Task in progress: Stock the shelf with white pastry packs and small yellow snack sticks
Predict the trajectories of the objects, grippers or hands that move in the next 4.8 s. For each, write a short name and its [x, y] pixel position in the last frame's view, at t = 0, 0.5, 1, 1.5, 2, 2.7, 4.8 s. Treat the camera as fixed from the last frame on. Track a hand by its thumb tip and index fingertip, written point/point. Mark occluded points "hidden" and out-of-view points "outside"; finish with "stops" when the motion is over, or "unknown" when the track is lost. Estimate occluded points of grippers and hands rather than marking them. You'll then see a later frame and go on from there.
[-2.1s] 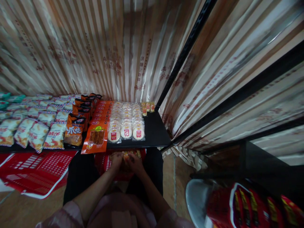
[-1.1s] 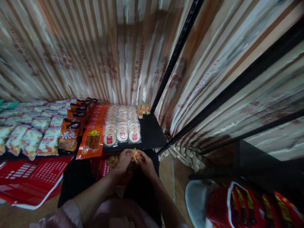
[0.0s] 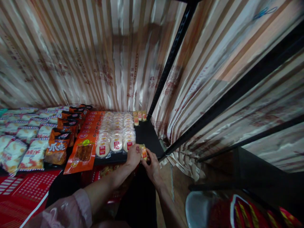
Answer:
small yellow snack stick pack: [143, 153] [147, 143] [146, 132] [146, 127] [145, 123] [144, 119] [141, 119]
left hand: [140, 149]/[142, 147] [143, 143]/[145, 140] [145, 136]/[146, 134] [145, 131]/[147, 130] [144, 128]/[145, 127] [142, 123]/[143, 122] unknown
right hand: [143, 158]/[145, 149] [147, 148]/[149, 141] [147, 139]/[147, 132] [147, 135]/[146, 130] [147, 131]/[147, 126] [145, 125]/[146, 121] [143, 125]/[143, 119]

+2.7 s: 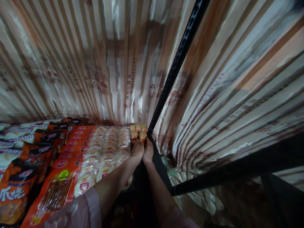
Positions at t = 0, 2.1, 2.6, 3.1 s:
right hand: [144, 144]/[145, 138] [142, 144]/[142, 135] [144, 149]/[141, 142] [146, 159]/[142, 155]

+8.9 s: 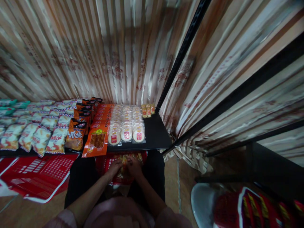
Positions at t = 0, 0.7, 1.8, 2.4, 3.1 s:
small yellow snack stick pack: [125, 161] [133, 157] [153, 143] [157, 137] [157, 130]
right hand: [129, 163]/[125, 158] [137, 159]/[134, 154] [155, 148]/[155, 143] [158, 143]/[158, 138] [159, 137]/[159, 131]

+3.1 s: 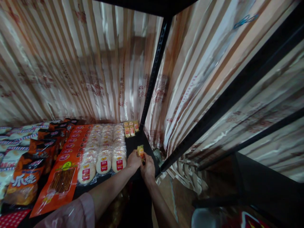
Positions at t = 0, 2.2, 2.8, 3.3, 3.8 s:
small yellow snack stick pack: [141, 152] [137, 130] stops
right hand: [143, 161]/[143, 152] [138, 134]/[137, 132] [140, 138]/[138, 133] [141, 148]/[137, 142] [138, 163]/[135, 156]

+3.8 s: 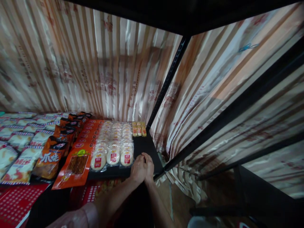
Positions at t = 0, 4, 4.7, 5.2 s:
small yellow snack stick pack: hidden [126, 186] [138, 173] [144, 167]
right hand: [143, 161]/[141, 154] [130, 175]/[130, 180] [142, 168]/[141, 165] [147, 164]/[146, 165]

